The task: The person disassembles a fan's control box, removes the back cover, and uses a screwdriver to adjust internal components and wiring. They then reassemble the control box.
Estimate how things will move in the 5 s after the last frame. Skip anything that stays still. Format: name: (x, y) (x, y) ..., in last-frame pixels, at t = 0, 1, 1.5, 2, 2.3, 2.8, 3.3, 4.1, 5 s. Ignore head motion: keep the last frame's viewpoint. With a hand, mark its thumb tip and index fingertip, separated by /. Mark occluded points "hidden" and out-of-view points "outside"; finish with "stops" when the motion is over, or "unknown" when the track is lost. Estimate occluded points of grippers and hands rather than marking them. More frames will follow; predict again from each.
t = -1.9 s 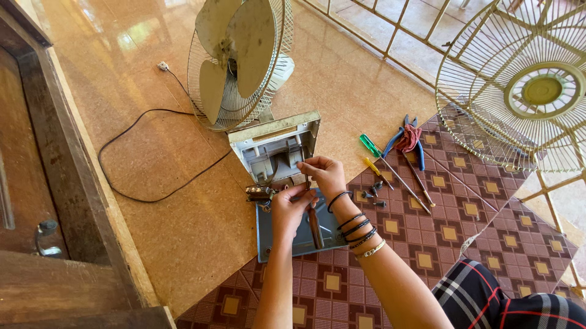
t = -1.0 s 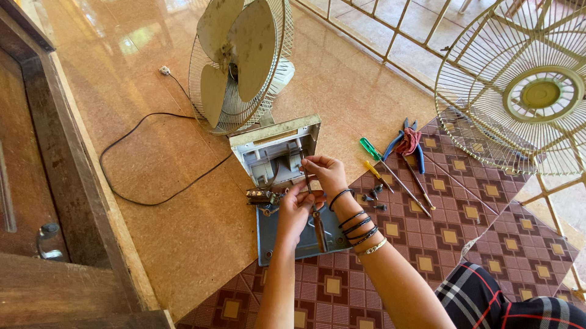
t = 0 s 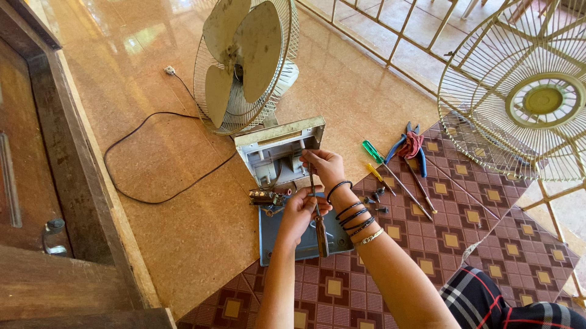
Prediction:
brown-handled screwdriver: (319, 219) (324, 217) (323, 217) (323, 216) (321, 217) (320, 219) (307, 232) (272, 241) (299, 222)
left hand: (315, 196)/(322, 189) (320, 196)/(319, 188) (319, 196)/(321, 188) (322, 196)/(321, 190) (317, 195)/(320, 182) (315, 200)/(317, 186) (317, 215)/(321, 206) (283, 239)/(288, 234) (302, 224)/(307, 218)
right hand: (306, 152)/(303, 153) (311, 167)/(310, 171) (305, 167)/(308, 169) (304, 166)/(308, 169) (306, 163)/(307, 163) (306, 151)/(304, 156) (325, 164)/(319, 169) (292, 179)/(294, 181) (329, 202)/(331, 198)

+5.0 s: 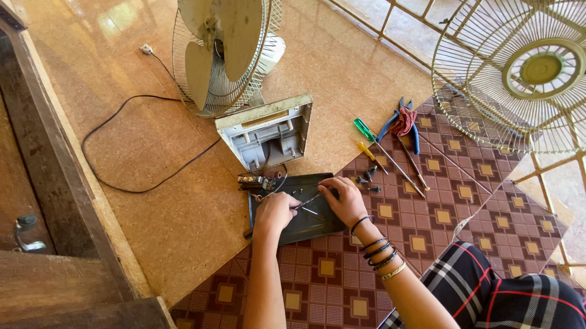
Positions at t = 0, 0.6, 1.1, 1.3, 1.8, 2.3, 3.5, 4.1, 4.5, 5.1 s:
brown-handled screwdriver: (291, 210) (275, 217) (283, 217) stops
thin brown paintbrush: (413, 162) (413, 162) (413, 162) (405, 129) (416, 131) (362, 189) (251, 166) (259, 153) (282, 145) (260, 149)
left hand: (294, 212)/(299, 206) (316, 191)/(313, 191) (346, 174)/(344, 166) (343, 176)/(343, 169) (340, 181)/(341, 174) (323, 181)/(327, 169) (234, 154)/(226, 142) (262, 157)/(253, 138) (264, 160)/(254, 138) (260, 161)/(259, 147)
right hand: (321, 189)/(323, 185) (321, 207)/(321, 197) (380, 147)/(380, 146) (394, 147)/(399, 139) (401, 146)/(401, 137) (347, 188)/(357, 192) (258, 159)/(258, 151) (277, 152)/(273, 144) (295, 144)/(294, 137) (275, 156)/(272, 148)

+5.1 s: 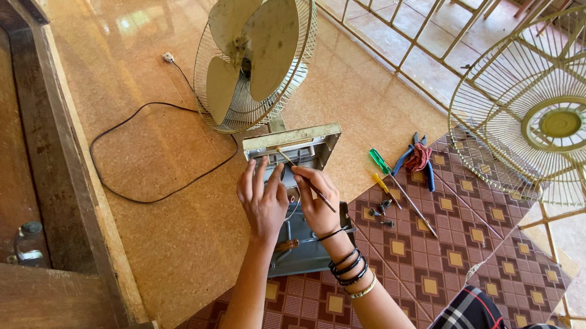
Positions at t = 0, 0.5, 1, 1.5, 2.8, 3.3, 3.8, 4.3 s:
thin brown paintbrush: (307, 181) (300, 184) (295, 183) (330, 183) (341, 183) (346, 174) (301, 177) (296, 167)
left hand: (277, 180)/(278, 165) (277, 178)/(276, 161) (281, 178)/(280, 173) (289, 182)/(276, 153) (292, 182)/(280, 153) (269, 179)/(267, 166) (257, 178)/(252, 172) (254, 179)/(251, 176)
right hand: (298, 178)/(296, 170) (292, 176)/(289, 166) (286, 177)/(280, 167) (322, 170)/(319, 160) (332, 168)/(331, 161) (332, 162)/(331, 159) (292, 171)/(288, 163) (286, 166)/(278, 161)

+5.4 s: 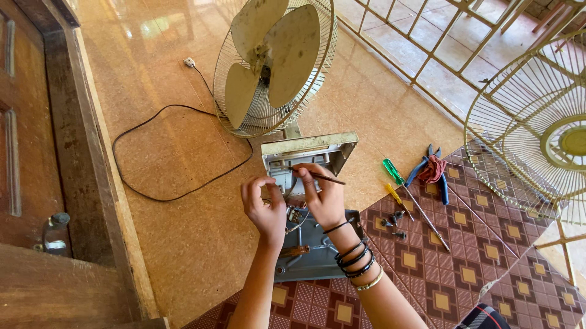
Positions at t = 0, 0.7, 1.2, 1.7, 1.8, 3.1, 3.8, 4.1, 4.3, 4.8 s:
thin brown paintbrush: (311, 175) (312, 176) (356, 180) (369, 177) (363, 173) (315, 189) (331, 191) (318, 196) (319, 194) (310, 195)
left hand: (270, 184)/(270, 181) (282, 185)/(282, 166) (296, 187)/(291, 161) (298, 186)/(300, 177) (300, 184)/(300, 178) (301, 188)/(296, 168) (299, 187)/(298, 175) (298, 187)/(298, 179) (297, 188)/(299, 179) (296, 188)/(297, 183)
right hand: (301, 169)/(298, 165) (302, 173)/(299, 165) (350, 172)/(348, 166) (361, 167)/(360, 164) (356, 166)/(356, 164) (309, 187)/(307, 180) (325, 183)/(325, 175) (313, 194)/(311, 183) (314, 193)/(311, 181) (305, 192)/(302, 182)

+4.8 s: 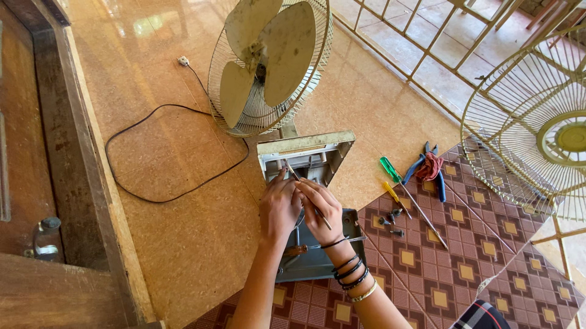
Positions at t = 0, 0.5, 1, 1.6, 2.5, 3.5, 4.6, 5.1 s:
thin brown paintbrush: (308, 196) (310, 190) (314, 189) (305, 185) (328, 174) (299, 200) (348, 187) (360, 174)
left hand: (294, 188)/(295, 183) (296, 186)/(292, 177) (295, 186)/(291, 174) (295, 184)/(292, 175) (296, 185)/(292, 170) (296, 186)/(293, 173) stops
right hand: (302, 192)/(299, 182) (302, 187)/(298, 177) (305, 187)/(302, 179) (299, 183)/(299, 179) (329, 174)/(318, 170) (296, 200)/(291, 186) (341, 181)/(340, 175) (367, 175)/(355, 171)

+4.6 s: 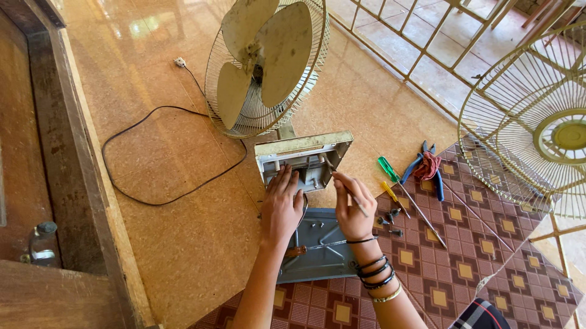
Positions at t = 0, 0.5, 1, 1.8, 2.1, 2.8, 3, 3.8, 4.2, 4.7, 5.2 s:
thin brown paintbrush: (345, 186) (357, 174) (340, 184) (329, 183) (315, 185) (314, 185) (306, 184) (291, 190) (296, 179) (302, 179) (312, 185)
left hand: (299, 189)/(294, 171) (301, 188)/(295, 172) (299, 189)/(295, 175) (293, 187)/(290, 176) (293, 187)/(290, 175) (294, 188)/(292, 179) (295, 188)/(291, 178) (299, 192)/(295, 187) (295, 190)/(293, 184) (295, 191)/(292, 180) (298, 189)/(293, 178)
right hand: (338, 181)/(337, 175) (364, 175)/(352, 170) (337, 180)/(332, 175) (324, 180)/(321, 174) (308, 182)/(306, 177) (305, 180)/(301, 175) (298, 182)/(295, 173) (280, 188)/(276, 180) (286, 180)/(285, 182) (296, 178)/(296, 173) (305, 183)/(301, 175)

